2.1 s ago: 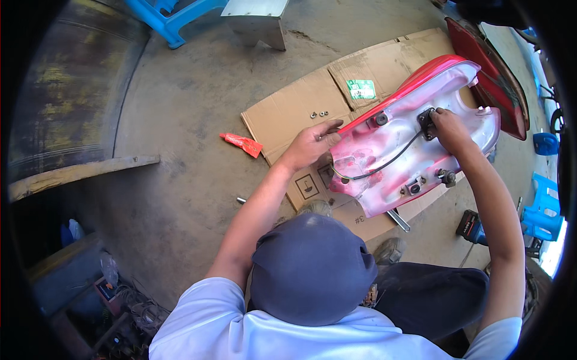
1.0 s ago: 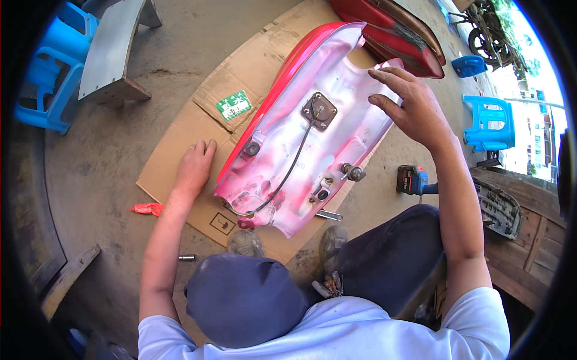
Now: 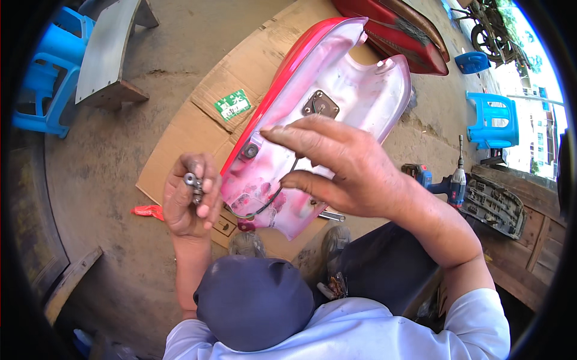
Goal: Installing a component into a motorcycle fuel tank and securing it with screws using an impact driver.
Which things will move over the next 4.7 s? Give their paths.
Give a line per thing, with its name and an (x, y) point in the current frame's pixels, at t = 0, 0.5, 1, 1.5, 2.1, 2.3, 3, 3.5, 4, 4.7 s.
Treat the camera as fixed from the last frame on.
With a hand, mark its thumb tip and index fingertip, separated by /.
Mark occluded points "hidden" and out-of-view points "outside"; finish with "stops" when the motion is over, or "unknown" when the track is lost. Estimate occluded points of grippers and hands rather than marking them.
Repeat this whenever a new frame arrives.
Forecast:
handful of small metal nuts: (194, 185) (282, 180) (198, 144) (209, 154) (209, 154) (210, 153) (210, 153) (210, 152) (208, 162) (205, 176)
left hand: (181, 180)/(198, 164) (272, 179)/(290, 181) (190, 143)/(199, 144) (211, 147)/(218, 149) (212, 144)/(220, 148) (213, 142)/(220, 146) unknown
right hand: (293, 177)/(270, 129) (299, 183)/(288, 164) (318, 111)/(316, 102) (314, 113)/(311, 106) (312, 114)/(314, 106) (310, 115)/(317, 108) (318, 113)/(314, 109) (318, 110)/(321, 106) (319, 114)/(318, 107) (314, 105)/(320, 101)

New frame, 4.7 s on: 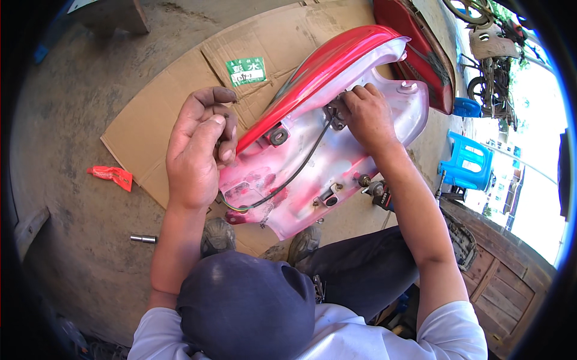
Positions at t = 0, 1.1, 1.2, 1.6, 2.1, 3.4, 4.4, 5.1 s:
red motorcycle fuel tank: (321, 133) (321, 133) (321, 133) (325, 134) (325, 134) (327, 135) (327, 136) (334, 135)
left hand: (214, 102)/(230, 92) (235, 91)/(254, 83) (249, 110)/(252, 101) (265, 135)/(250, 108) (263, 134)/(251, 110) (277, 146)/(253, 111) (278, 145)/(253, 111) (280, 145)/(266, 117)
right hand: (341, 104)/(348, 102) (358, 121)/(359, 113) (352, 125)/(353, 117) (346, 130)/(348, 123) (348, 130)/(348, 124) (360, 133)/(351, 122) (362, 133)/(351, 120) (347, 138)/(344, 117)

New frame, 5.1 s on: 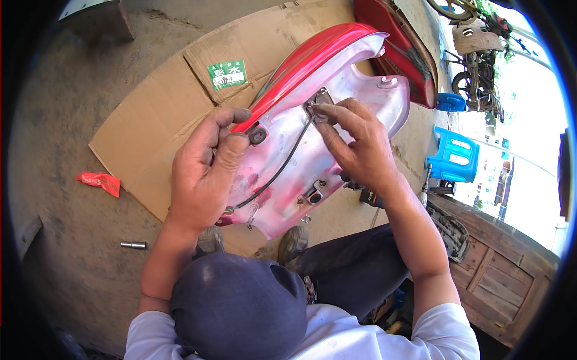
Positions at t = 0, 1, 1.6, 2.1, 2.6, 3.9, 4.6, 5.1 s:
left hand: (252, 141)/(240, 117) (222, 111)/(236, 102) (238, 117)/(238, 112) (236, 118)/(240, 113) (236, 115)/(240, 112) (238, 115)/(242, 112) (239, 114)/(241, 112) (204, 112)/(248, 112)
right hand: (322, 134)/(318, 113) (344, 99)/(342, 91) (329, 96)/(325, 88) (326, 94)/(332, 94) (326, 94)/(333, 87) (332, 96)/(332, 92) (339, 103)/(332, 93) (328, 107)/(326, 88)

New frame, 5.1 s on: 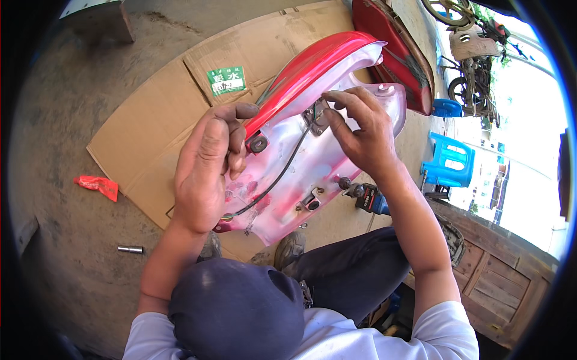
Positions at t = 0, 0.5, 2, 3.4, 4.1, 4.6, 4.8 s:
handful of small metal nuts: (228, 162) (257, 153) hidden hidden hidden hidden hidden
left hand: (208, 120)/(251, 120) (235, 115)/(283, 112) (260, 140)/(247, 119) (304, 172)/(313, 156) (301, 144)/(308, 127) (304, 155)/(318, 130) (306, 153)/(323, 128)
right hand: (328, 116)/(327, 97) (279, 176)/(272, 156) (334, 118)/(340, 117) (338, 120)/(340, 118) (335, 124)/(335, 120) (343, 121)/(337, 114) (341, 124)/(333, 117)

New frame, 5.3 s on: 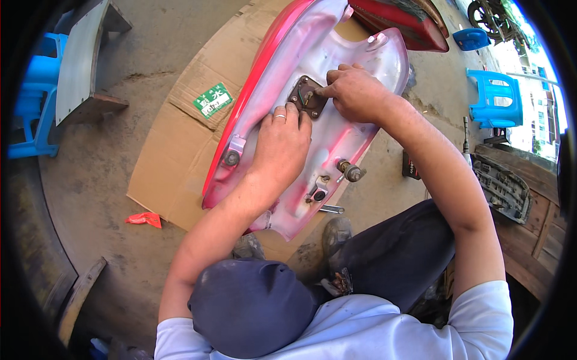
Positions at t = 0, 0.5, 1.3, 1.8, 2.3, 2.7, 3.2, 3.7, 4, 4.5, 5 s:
blue cordless impact driver: (437, 166) (437, 166) (437, 166) (452, 167) (455, 168) (381, 150) (342, 139) (284, 126) (263, 112) (244, 114) (274, 102)
left hand: (302, 140)/(301, 113) (299, 130)/(300, 124) (290, 129)/(287, 125) (292, 148)/(292, 138) (302, 146)/(300, 135) (310, 144)/(308, 132) (317, 141)/(314, 127) (318, 143)/(313, 123) (320, 141)/(316, 116) (319, 139)/(315, 112) (303, 112)/(302, 102)
right hand: (341, 97)/(321, 92) (333, 104)/(323, 103) (421, 193)/(423, 190) (443, 159)/(448, 147) (434, 156)/(435, 130) (394, 139)/(397, 133) (381, 137)/(382, 125) (377, 116)/(376, 99) (380, 101)/(375, 82) (376, 101)/(364, 80) (373, 104)/(361, 85)

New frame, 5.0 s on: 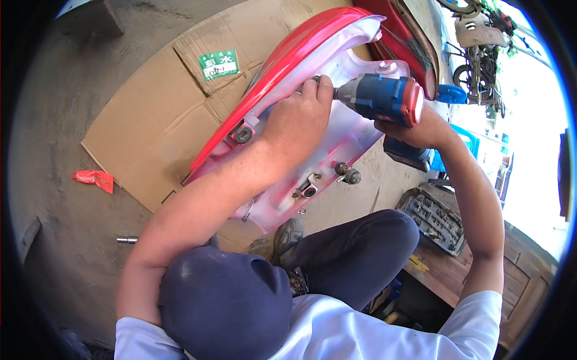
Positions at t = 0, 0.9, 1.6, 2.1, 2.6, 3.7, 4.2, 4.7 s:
blue cordless impact driver: (386, 104) (431, 185) (420, 175) (409, 164) (405, 160) (413, 121) (405, 123) (398, 120)
left hand: (317, 111)/(319, 102) (326, 113)/(327, 80) (314, 104)/(299, 86) (318, 103)/(304, 87) (311, 115)/(294, 88) (384, 125)/(355, 102) (327, 109)/(320, 91) (309, 102)/(303, 86)
right hand: (380, 127)/(375, 108) (418, 183)/(415, 166) (402, 175)/(413, 158) (391, 165)/(398, 150) (387, 164)/(393, 151) (401, 137)/(402, 128) (396, 140)/(397, 129) (392, 140)/(387, 119)

